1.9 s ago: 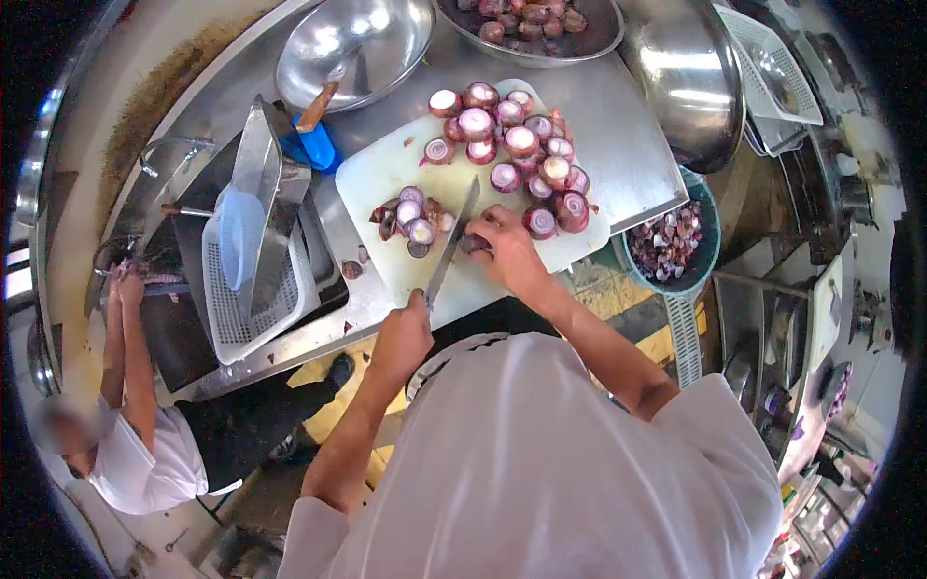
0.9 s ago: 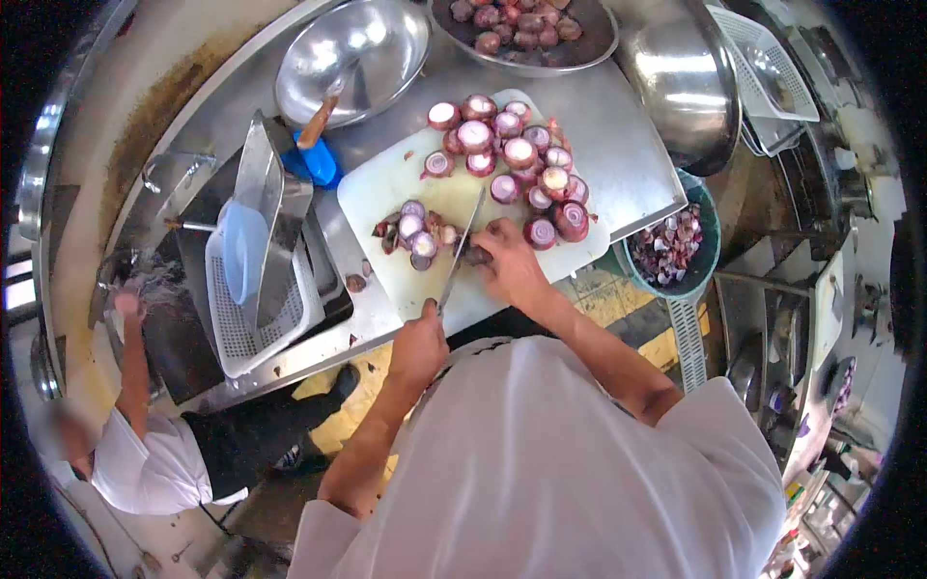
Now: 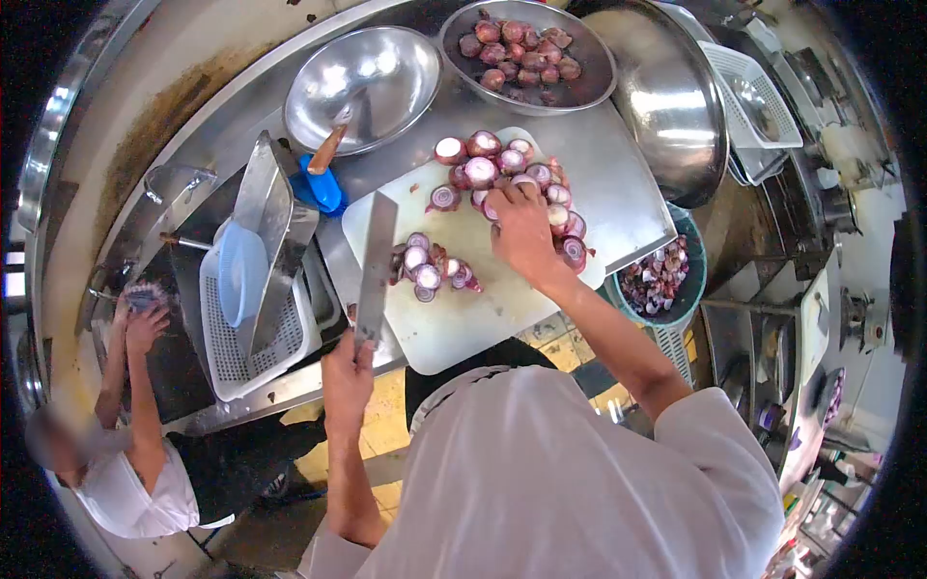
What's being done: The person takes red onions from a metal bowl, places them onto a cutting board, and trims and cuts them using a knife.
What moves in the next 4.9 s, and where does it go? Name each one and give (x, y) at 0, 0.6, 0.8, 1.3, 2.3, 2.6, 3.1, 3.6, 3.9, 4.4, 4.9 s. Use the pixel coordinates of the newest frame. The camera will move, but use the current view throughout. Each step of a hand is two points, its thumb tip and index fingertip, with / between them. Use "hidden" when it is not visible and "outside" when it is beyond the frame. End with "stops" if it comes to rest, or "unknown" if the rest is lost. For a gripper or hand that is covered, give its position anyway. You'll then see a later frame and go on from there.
wide cleaver with wooden handle: (375, 272) (366, 292) (400, 291) (605, 306) (400, 295) (399, 296) (406, 283) (424, 313) (432, 291) (435, 284) (433, 305)
small red onion: (494, 207) (508, 225) stops
dark red onion: hidden hidden hidden hidden hidden (545, 51) (454, 275) stops
heap of onion trimmings: (430, 268) (433, 268) (430, 264) (702, 264) hidden hidden hidden hidden hidden hidden hidden
left hand: (372, 344)/(368, 336) (367, 345)/(368, 343) (399, 345)/(401, 340) (556, 352)/(542, 351) (409, 362)/(399, 366) (408, 361)/(394, 354) (402, 352)/(396, 346) (412, 393)/(403, 374) (422, 368)/(416, 358) (424, 351)/(419, 341) (416, 380)/(410, 371)
right hand: (498, 228)/(492, 203) (421, 298)/(435, 241) (411, 291)/(431, 242) (663, 250)/(687, 233) (528, 65)/(532, 40) (528, 59)/(526, 46) (454, 287)/(447, 260) (456, 287)/(445, 258) (457, 286)/(446, 261) (467, 295)/(464, 268) (462, 287)/(457, 259)

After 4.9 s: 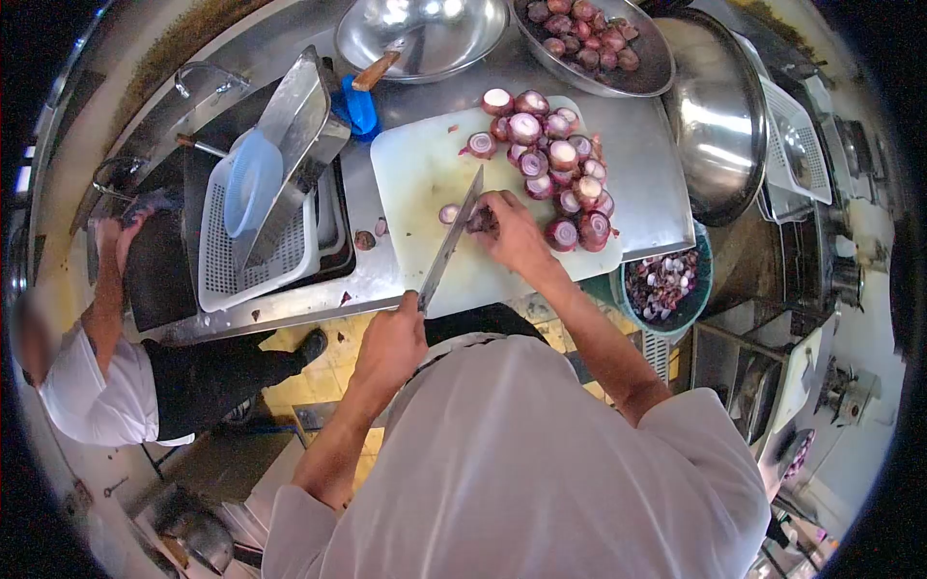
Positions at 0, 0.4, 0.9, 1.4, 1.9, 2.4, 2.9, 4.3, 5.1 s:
wide cleaver with wooden handle: (450, 243) (461, 230) (458, 228) (452, 231) (454, 233) (458, 255) (474, 224) (453, 276) (416, 226)
dark red onion: (479, 220) (479, 221) (484, 225) (491, 221) (496, 229) (489, 229) (494, 234) hidden (530, 223)
purple onion end slices: (449, 214) (449, 214) (449, 214) (449, 214) (449, 214) (449, 214) (449, 214) (489, 240) hidden
left hand: (416, 317)/(412, 306) (427, 314)/(424, 295) (430, 299)/(426, 285) (424, 294)/(418, 277) (422, 303)/(417, 290) (420, 337)/(414, 314) (443, 293)/(440, 277) (365, 290)/(385, 274) (354, 276)/(359, 255)
right hand: (481, 235)/(484, 205) (480, 236)/(484, 205) (481, 242)/(492, 212) (487, 239)/(496, 209) (495, 248)/(501, 217) (490, 246)/(495, 213) (495, 255)/(503, 229) (479, 258)/(471, 239) (707, 284)/(734, 271)

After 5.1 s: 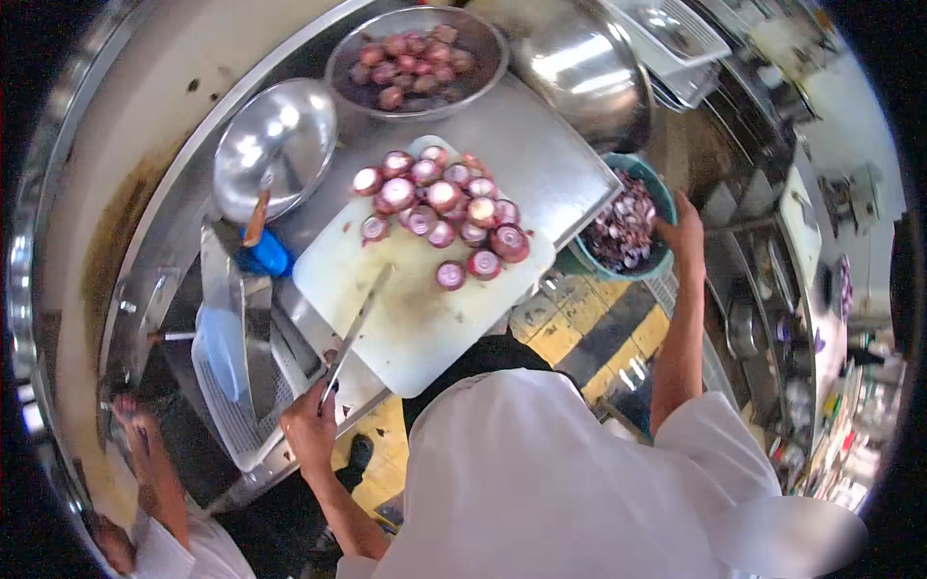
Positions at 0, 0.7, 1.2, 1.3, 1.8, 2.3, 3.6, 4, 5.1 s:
wide cleaver with wooden handle: (355, 333) (356, 322) (355, 316) (355, 317) (359, 313) (384, 340) (390, 339) (402, 305) (331, 318)
coppery red onion: hidden hidden (379, 85) (371, 91) (410, 301) (407, 305) (412, 304) (421, 310) (456, 252)
small onion end scraps: hidden hidden hidden hidden hidden hidden (383, 305) (383, 305) (406, 318)
left hand: (329, 398)/(323, 380) (368, 385)/(357, 378) (366, 378)/(357, 372) (366, 378)/(356, 371) (362, 377)/(355, 369) (380, 418)/(370, 399) (383, 417)/(375, 402) (399, 374)/(390, 363) (346, 386)/(346, 385)
right hand: (650, 216)/(669, 186) (401, 85)/(400, 76) (376, 98)/(379, 84) (368, 109)/(371, 92) (418, 313)/(405, 289) (410, 315)/(403, 298) (417, 313)/(407, 295) (431, 324)/(425, 309) (417, 325)/(411, 312)

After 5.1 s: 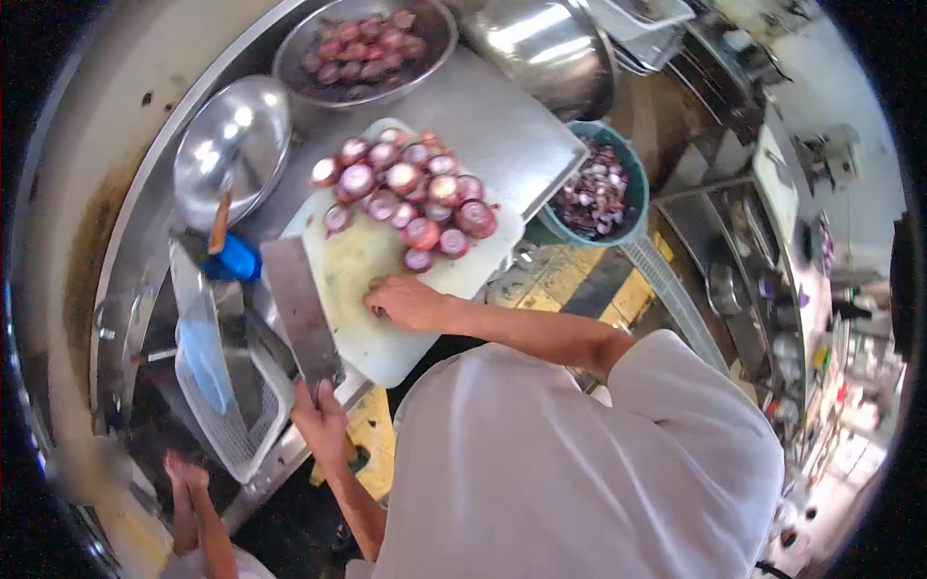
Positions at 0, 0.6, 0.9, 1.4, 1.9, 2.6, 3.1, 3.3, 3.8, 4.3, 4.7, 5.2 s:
wide cleaver with wooden handle: (303, 316) (303, 306) (298, 295) (306, 284) stops
slim knife with wooden handle: (227, 188) (227, 188) (227, 188) (227, 188) (205, 202) (368, 254) (382, 254) (382, 255) (368, 259) (352, 276) (368, 260) (356, 269)
small red onion: (404, 214) (404, 214) (404, 214) (403, 218) (400, 197) (404, 203) (414, 220) (413, 225) (406, 242) (398, 261) (404, 266) (409, 279)
small onion end scraps: (378, 307) (556, 205) hidden hidden hidden hidden hidden hidden hidden hidden hidden hidden
left hand: (325, 383)/(325, 382) (317, 374)/(308, 364) (328, 349)/(312, 342) (233, 245)/(221, 236) (215, 217)/(199, 198) (366, 339)/(350, 317) (388, 332)/(374, 321) (390, 328)/(373, 322) (377, 329)/(369, 330) (359, 329)/(344, 302) (369, 319)/(358, 296) (373, 315)/(374, 299)
right hand: (390, 312)/(382, 300) (544, 209)/(550, 186) (468, 248)/(467, 226) (397, 231)/(384, 206) (399, 202)/(396, 182) (408, 204)/(394, 180) (409, 223)/(396, 208) (411, 226)/(394, 218) (396, 251)/(398, 247) (389, 268)/(374, 255) (381, 287)/(369, 263) (400, 295)/(379, 275)

